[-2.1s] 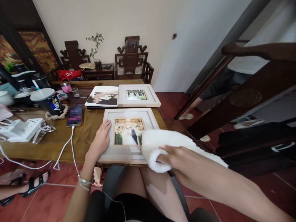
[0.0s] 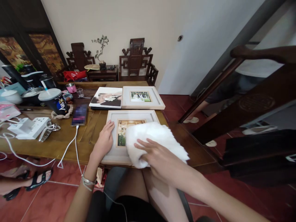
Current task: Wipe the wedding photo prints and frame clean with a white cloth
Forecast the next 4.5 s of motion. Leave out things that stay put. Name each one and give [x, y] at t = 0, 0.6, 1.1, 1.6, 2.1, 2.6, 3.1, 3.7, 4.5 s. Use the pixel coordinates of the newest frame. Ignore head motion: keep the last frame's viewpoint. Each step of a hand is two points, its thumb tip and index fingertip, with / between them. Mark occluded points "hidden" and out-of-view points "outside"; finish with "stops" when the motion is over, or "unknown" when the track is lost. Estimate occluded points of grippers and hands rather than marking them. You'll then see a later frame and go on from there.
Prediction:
white fluffy cloth: [153, 142] [165, 130] [126, 110] [159, 111] [168, 144] [158, 119] [159, 112] [129, 111] [170, 149]
right hand: [152, 161]/[141, 164] [171, 140]/[156, 144] [124, 120]/[119, 120] [161, 121]/[149, 121] [176, 159]/[155, 159] [155, 128]/[146, 125] [174, 134]/[155, 130] [131, 121]/[125, 122] [180, 167]/[155, 164]

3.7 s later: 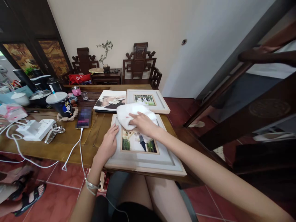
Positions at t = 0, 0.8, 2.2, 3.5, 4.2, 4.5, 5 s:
white fluffy cloth: [134, 115] [177, 155] [152, 117] [150, 125] [137, 119] [135, 126] [162, 151]
left hand: [114, 136]/[122, 128] [114, 136]/[122, 128] [115, 135]/[121, 128] [116, 135]/[122, 127] [121, 132]/[117, 119] [121, 134]/[115, 117] [119, 132]/[119, 125]
right hand: [136, 125]/[130, 125] [189, 175]/[162, 171] [145, 128]/[138, 123] [147, 136]/[135, 133] [132, 130]/[123, 125] [123, 139]/[118, 134] [160, 169]/[151, 177]

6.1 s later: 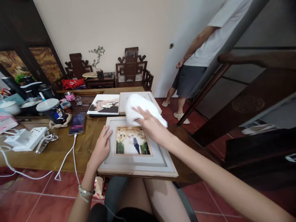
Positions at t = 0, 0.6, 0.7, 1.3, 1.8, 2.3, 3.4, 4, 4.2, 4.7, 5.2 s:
white fluffy cloth: [143, 110] [154, 115] [160, 116] [167, 136] [166, 134] [161, 135] [150, 121] [156, 161] [147, 147] [147, 132] [139, 143]
right hand: [146, 126]/[133, 125] [155, 123]/[145, 126] [162, 125]/[151, 129] [176, 150]/[161, 154] [168, 150]/[154, 149] [162, 150]/[146, 149] [156, 131]/[140, 133] [155, 186]/[138, 178] [149, 166]/[131, 160] [145, 148]/[131, 144] [140, 161]/[125, 156]

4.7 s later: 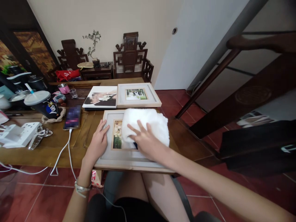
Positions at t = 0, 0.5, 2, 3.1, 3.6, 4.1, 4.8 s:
white fluffy cloth: [145, 126] [137, 137] [130, 141] [159, 147] [165, 154] [162, 116] [151, 109]
left hand: [106, 133]/[112, 126] [106, 133]/[111, 126] [109, 131]/[110, 120] [107, 133]/[113, 125] stops
right hand: [143, 143]/[129, 138] [137, 156]/[122, 151] [123, 163]/[113, 157] [160, 168]/[147, 175] [160, 176]/[149, 178] [155, 128]/[146, 126] [146, 119]/[139, 121]

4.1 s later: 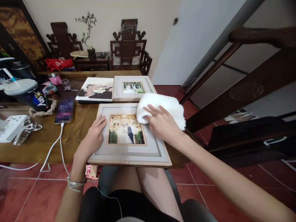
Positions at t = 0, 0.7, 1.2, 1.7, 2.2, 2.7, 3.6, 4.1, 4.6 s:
white fluffy cloth: [160, 110] [148, 103] [178, 141] [162, 110] [162, 142] [146, 117] [147, 137] [143, 108] [140, 132]
left hand: [100, 131]/[110, 120] [101, 130]/[109, 121] [101, 130]/[110, 120] [101, 130]/[109, 120] [101, 130]/[108, 120] [101, 130]/[109, 120] [105, 123]/[112, 114] [107, 122]/[113, 115] [109, 123]/[113, 114]
right hand: [152, 123]/[143, 120] [143, 114]/[135, 115] [174, 160]/[159, 160] [159, 124]/[148, 123] [174, 156]/[152, 156] [146, 133]/[134, 130] [148, 152]/[138, 155] [139, 119]/[131, 122] [139, 149]/[128, 149]

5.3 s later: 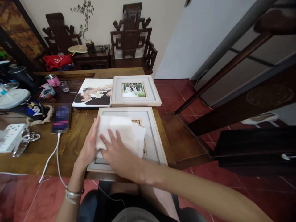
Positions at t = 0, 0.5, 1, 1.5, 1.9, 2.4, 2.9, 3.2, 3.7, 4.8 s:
white fluffy cloth: [120, 136] [158, 158] [148, 156] [162, 152] [162, 156] [155, 118] [136, 111] [153, 113] [167, 152] [156, 126]
left hand: [92, 137]/[100, 118] [107, 134]/[109, 124] [105, 133]/[108, 124] [106, 134]/[108, 125] [106, 134]/[108, 125] [105, 134]/[108, 124] [103, 135]/[108, 125] [100, 136]/[108, 125] stops
right hand: [106, 156]/[101, 151] [151, 181]/[141, 183] [142, 179]/[135, 183] [163, 177]/[144, 178] [165, 183]/[144, 181] [152, 132]/[136, 128] [129, 124]/[120, 123] [154, 128]/[140, 128] [166, 175]/[150, 176] [159, 145]/[142, 141]

